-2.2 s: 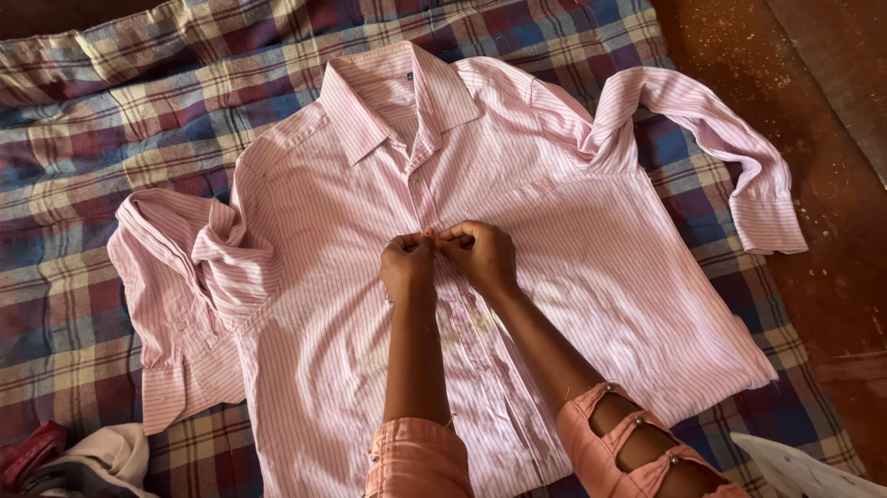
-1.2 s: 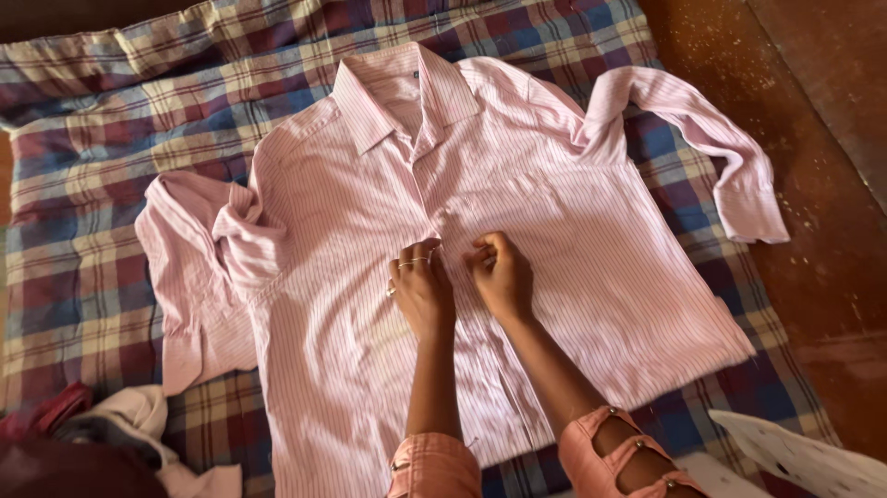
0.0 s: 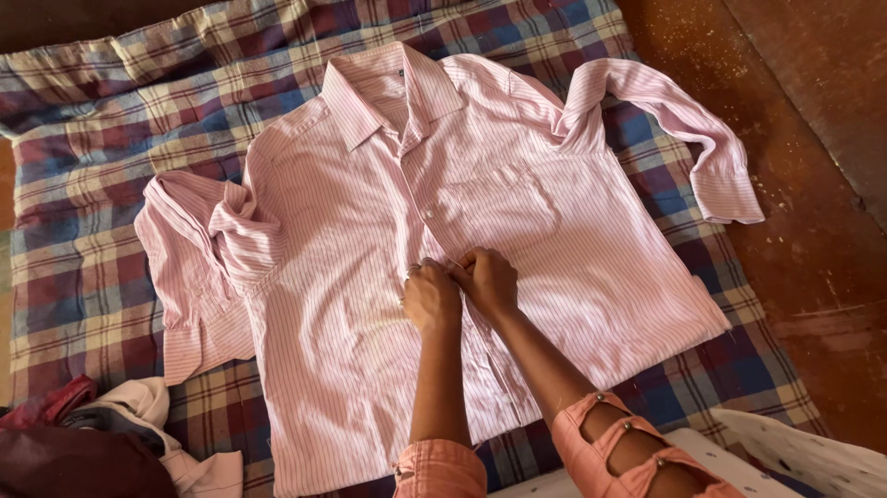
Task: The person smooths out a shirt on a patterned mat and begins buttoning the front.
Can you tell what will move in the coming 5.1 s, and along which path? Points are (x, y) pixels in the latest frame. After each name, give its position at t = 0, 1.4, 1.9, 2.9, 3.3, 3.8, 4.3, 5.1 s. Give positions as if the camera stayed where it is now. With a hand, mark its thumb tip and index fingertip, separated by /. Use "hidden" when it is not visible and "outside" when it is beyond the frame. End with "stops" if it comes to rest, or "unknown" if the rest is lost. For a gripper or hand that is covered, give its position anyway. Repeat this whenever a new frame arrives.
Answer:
left hand: (443, 272)/(438, 276) (438, 275)/(434, 269) (369, 271)/(344, 256) (274, 264)/(269, 272) (278, 221)/(221, 200) (435, 271)/(434, 263) (443, 269)/(434, 266) (439, 277)/(444, 272)
right hand: (449, 268)/(465, 269) (450, 276)/(454, 276) (500, 232)/(508, 216) (554, 182)/(573, 165) (532, 141)/(576, 95) (445, 267)/(462, 253) (456, 267)/(465, 264) (466, 263)/(462, 265)

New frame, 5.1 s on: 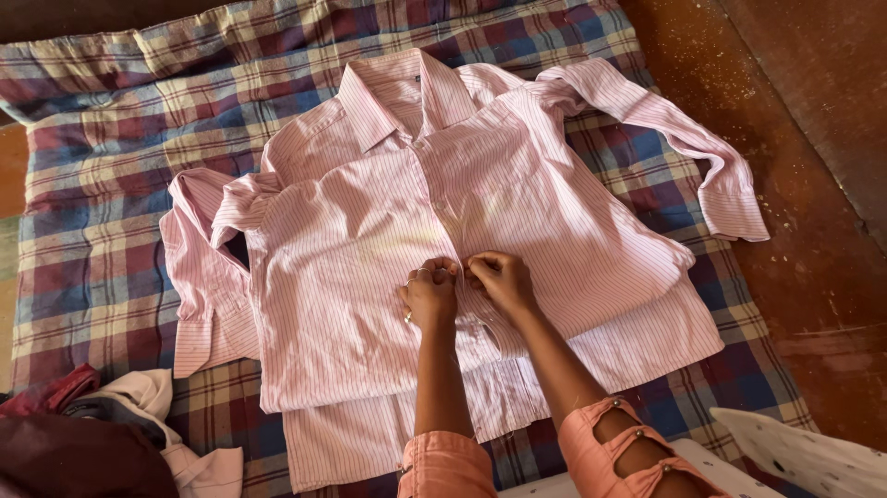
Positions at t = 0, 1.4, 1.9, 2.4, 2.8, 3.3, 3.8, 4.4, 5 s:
left hand: (444, 274)/(449, 269) (344, 281)/(304, 268) (286, 268)/(259, 290) (289, 234)/(232, 224) (447, 268)/(442, 264) (466, 268)/(450, 264) (459, 267)/(452, 264) (462, 258)/(448, 263) (451, 261)/(436, 257)
right hand: (472, 261)/(468, 263) (527, 225)/(540, 207) (540, 180)/(562, 180) (532, 160)/(568, 136) (457, 268)/(476, 256) (467, 263)/(472, 261) (463, 267)/(467, 265) (464, 265)/(473, 265) (474, 261)/(471, 259)

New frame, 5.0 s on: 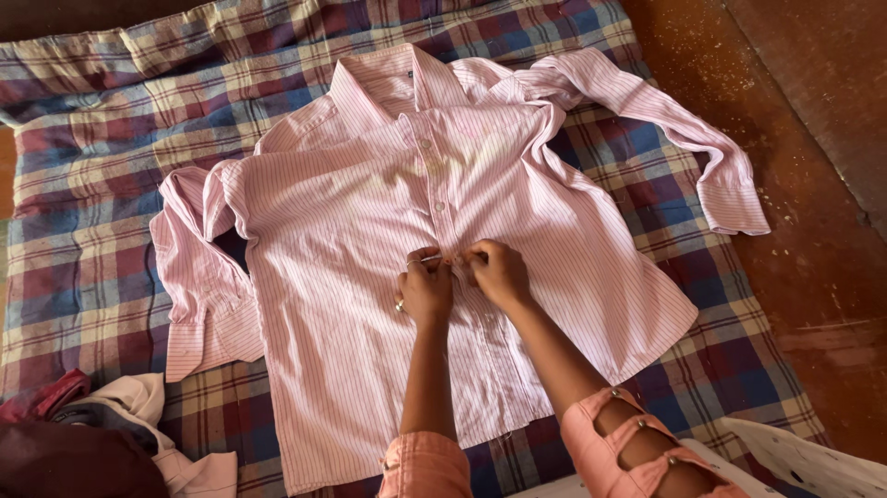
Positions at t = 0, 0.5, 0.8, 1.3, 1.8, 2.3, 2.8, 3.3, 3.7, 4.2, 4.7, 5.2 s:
left hand: (449, 258)/(434, 255) (450, 300)/(447, 298) (475, 306)/(468, 308) (480, 307)/(472, 307) (477, 304)/(469, 304) (469, 303)/(465, 306) (461, 302)/(452, 304) (449, 278)/(421, 259) (380, 314)/(348, 289) (445, 267)/(415, 236) (453, 269)/(427, 236) (457, 272)/(431, 235)
right hand: (471, 257)/(469, 256) (468, 310)/(486, 298) (483, 303)/(493, 302) (488, 304)/(493, 304) (487, 305)/(492, 304) (483, 306)/(485, 309) (472, 307)/(477, 302) (483, 267)/(494, 238) (533, 269)/(549, 232) (606, 224)/(625, 201) (611, 247)/(652, 215) (547, 242)/(576, 200)

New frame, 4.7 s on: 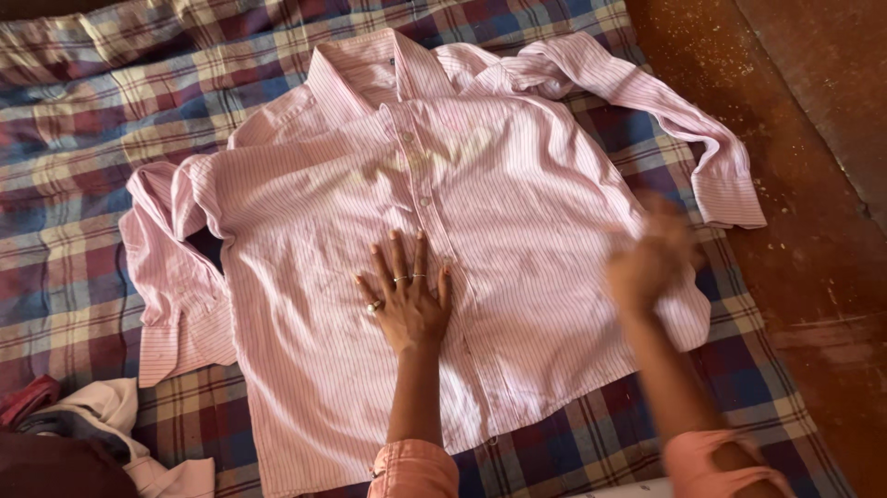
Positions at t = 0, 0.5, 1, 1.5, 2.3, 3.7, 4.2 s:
pink striped button-up shirt: (441, 242) (444, 243) (444, 233) (439, 236) (443, 248) (430, 247) (417, 221)
left hand: (445, 266)/(417, 232) (449, 269)/(420, 231) (360, 314)/(354, 277) (366, 281)/(338, 245) (388, 200)/(340, 167) (279, 128)/(261, 107) (234, 90)/(204, 58)
right hand: (607, 241)/(650, 206) (541, 237)/(570, 193) (441, 278)/(442, 234) (437, 278)/(435, 234) (437, 218)/(443, 153) (445, 105)/(461, 68) (477, 43)/outside

